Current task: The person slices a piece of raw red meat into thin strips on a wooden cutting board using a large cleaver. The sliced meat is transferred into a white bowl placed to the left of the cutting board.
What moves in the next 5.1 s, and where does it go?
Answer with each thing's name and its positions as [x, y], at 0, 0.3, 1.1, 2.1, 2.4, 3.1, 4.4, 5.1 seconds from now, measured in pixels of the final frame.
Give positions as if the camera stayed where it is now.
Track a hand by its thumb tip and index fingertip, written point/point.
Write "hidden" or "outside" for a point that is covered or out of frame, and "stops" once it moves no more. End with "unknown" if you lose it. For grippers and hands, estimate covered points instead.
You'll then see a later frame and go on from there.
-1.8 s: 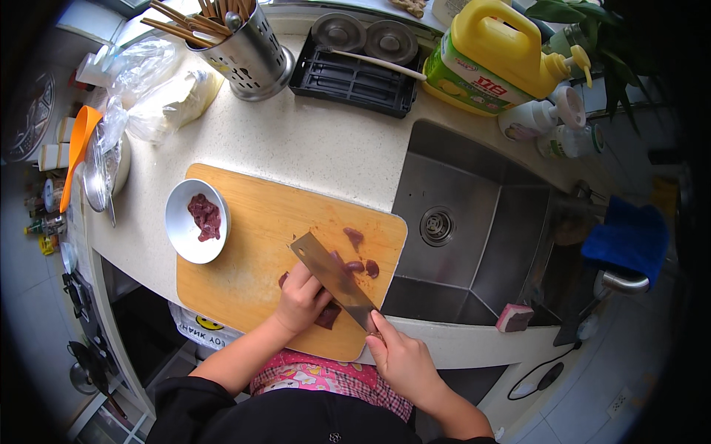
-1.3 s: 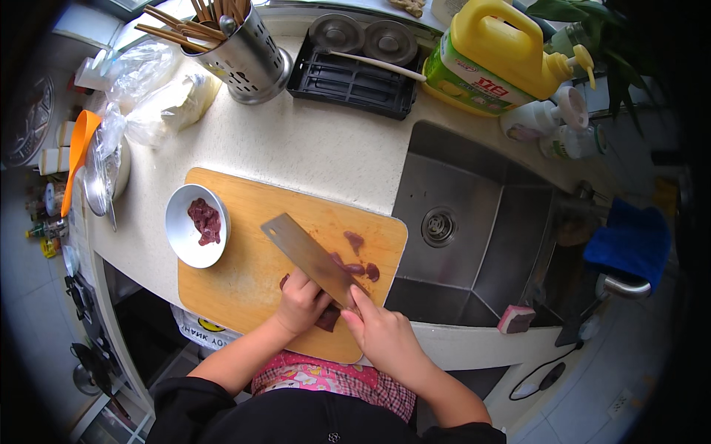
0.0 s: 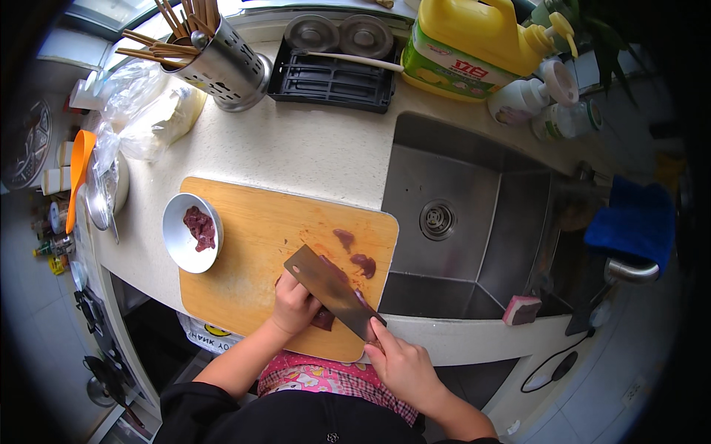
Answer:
large steel cleaver: [334, 293] [318, 262] [358, 235] [300, 252] [322, 268] [329, 293] [350, 240] [381, 235]
rounded chunk of raw red meat: [312, 284] [311, 283] [319, 276] [314, 279] [320, 279] [326, 277] [326, 280] [332, 282]
right hand: [363, 350]/[376, 321] [350, 318]/[357, 291] [389, 288]/[369, 281] [321, 314]/[341, 284] [339, 327]/[356, 296] [359, 352]/[372, 324] [380, 306]/[373, 289] [414, 279]/[396, 313]

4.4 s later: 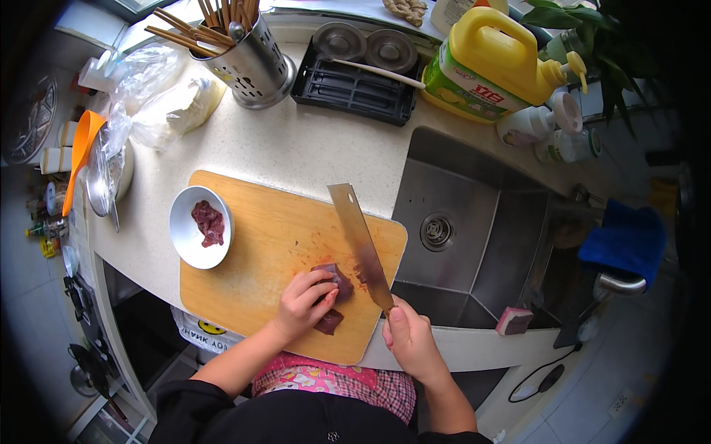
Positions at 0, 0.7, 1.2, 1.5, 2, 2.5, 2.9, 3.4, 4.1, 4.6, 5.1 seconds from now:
large steel cleaver: [360, 244] [390, 241] [395, 247] [331, 281] [322, 266] [329, 266] [326, 254] [330, 288] [305, 247] [323, 279] [324, 275]
left hand: [333, 289]/[333, 283] [335, 286]/[341, 276] [338, 292]/[335, 279] [330, 290]/[333, 279] [331, 290]/[333, 277] [330, 287]/[330, 274] [333, 281]/[329, 270] [328, 297]/[328, 281] [332, 292]/[328, 279] [326, 300]/[326, 286] [324, 300]/[331, 281]
right hand: [387, 309]/[379, 293] [419, 285]/[400, 317] [423, 290]/[406, 326] [362, 340]/[371, 313] [345, 321]/[360, 296] [359, 321]/[364, 301] [354, 299]/[359, 280] [364, 337]/[373, 312] [341, 296]/[345, 279] [368, 333]/[370, 307] [354, 333]/[367, 308]

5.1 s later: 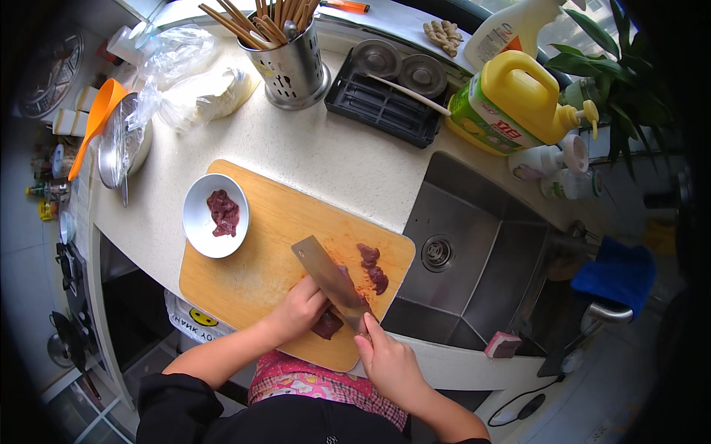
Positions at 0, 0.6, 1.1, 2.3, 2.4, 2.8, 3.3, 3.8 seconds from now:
large steel cleaver: [331, 281] [336, 292] [335, 289] [336, 262] [344, 263] [344, 268] [312, 260] [345, 245]
right hand: [354, 340]/[368, 317] [361, 352]/[374, 325] [359, 350]/[375, 323] [361, 316]/[367, 297] [369, 316]/[373, 300] [375, 330]/[380, 309] [340, 316]/[354, 294] [366, 312]/[374, 293]

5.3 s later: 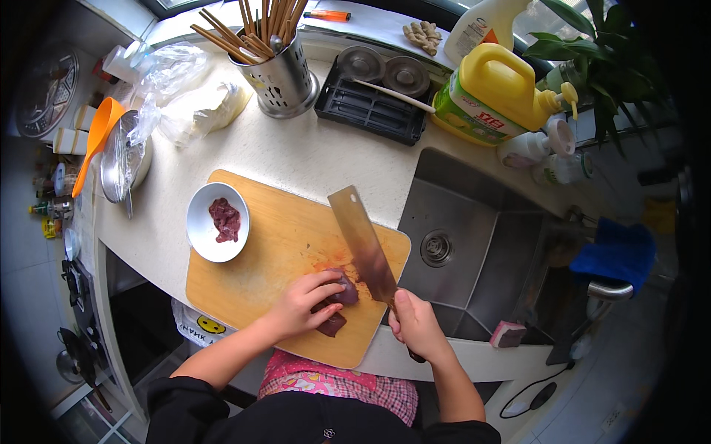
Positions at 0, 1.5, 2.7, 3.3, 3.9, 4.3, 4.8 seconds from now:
large steel cleaver: [364, 244] [409, 285] [261, 234] [403, 265] [368, 268] stops
rounded chunk of raw red meat: [339, 290] [340, 284] hidden [337, 288] [324, 291] [338, 276] [336, 271]
bunch of thin raw meat slices: hidden [364, 254] [232, 222] [223, 219] stops
left hand: [329, 298]/[338, 286] [348, 260]/[366, 233] [229, 215]/[228, 203] [324, 285]/[327, 261] [340, 309]/[354, 291] [330, 282]/[338, 260] [320, 286]/[331, 273]
right hand: [393, 292]/[389, 311] [399, 318]/[398, 323] [273, 275]/[285, 280] [395, 316]/[401, 321] [379, 328]/[387, 308] [381, 327]/[388, 307] [374, 328]/[382, 308]

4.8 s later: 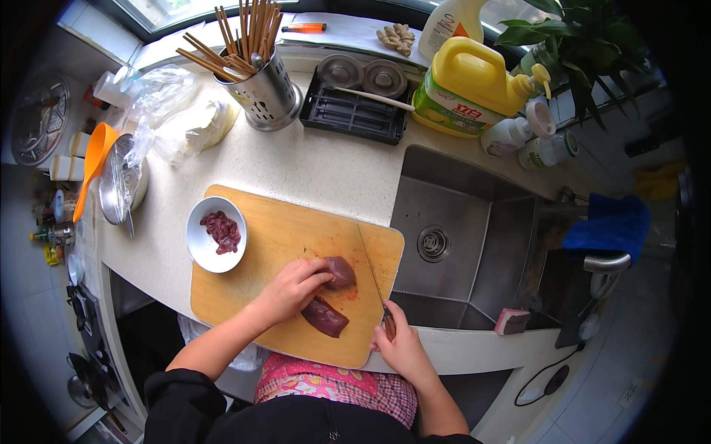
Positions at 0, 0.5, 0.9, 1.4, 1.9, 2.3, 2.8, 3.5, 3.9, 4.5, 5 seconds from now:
large steel cleaver: [371, 269] [346, 290] [342, 286] [323, 263] [340, 259] [341, 292] [333, 280] [328, 262] [338, 281] [310, 260] [324, 257]
right hand: [378, 326]/[384, 306] [372, 344]/[384, 319] [368, 339]/[381, 316] [352, 314]/[363, 292] [363, 311]/[369, 291] [369, 342]/[378, 320] [363, 327]/[373, 305] [357, 311]/[362, 293] [375, 329]/[379, 310] [345, 306]/[354, 288] [358, 304]/[362, 289]

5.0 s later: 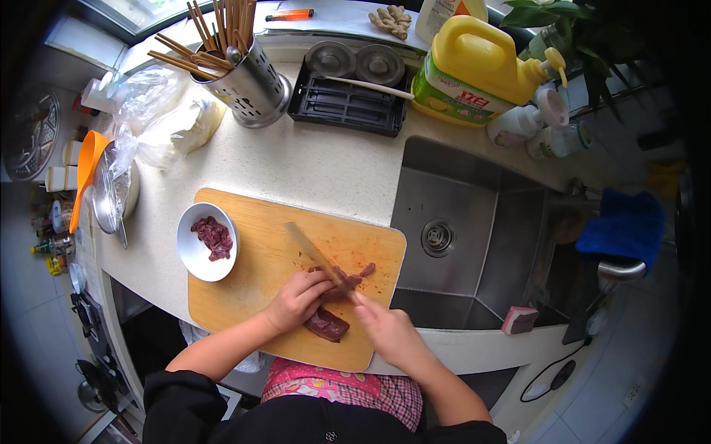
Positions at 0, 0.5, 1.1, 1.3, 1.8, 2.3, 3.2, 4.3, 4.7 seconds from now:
large steel cleaver: [321, 260] [403, 262] [435, 283] [447, 288] [426, 288] [408, 279] [360, 283] [337, 278] [314, 252]
small bunch of raw meat strips: [359, 276] [359, 276] [368, 268] [218, 240] stops
left hand: [321, 297]/[330, 285] [339, 267]/[343, 250] [366, 272]/[367, 267] [280, 261]/[281, 255] [298, 286]/[310, 267] [329, 287]/[334, 268] [342, 289]/[342, 272] [331, 285]/[338, 267] [334, 287]/[338, 271]
right hand: [358, 310]/[362, 292] [440, 298]/[424, 343] [466, 318]/[444, 360] [472, 323]/[449, 364] [429, 335]/[426, 349] [404, 335]/[403, 332] [382, 351]/[393, 322] [362, 334]/[378, 306] [343, 309]/[357, 281]

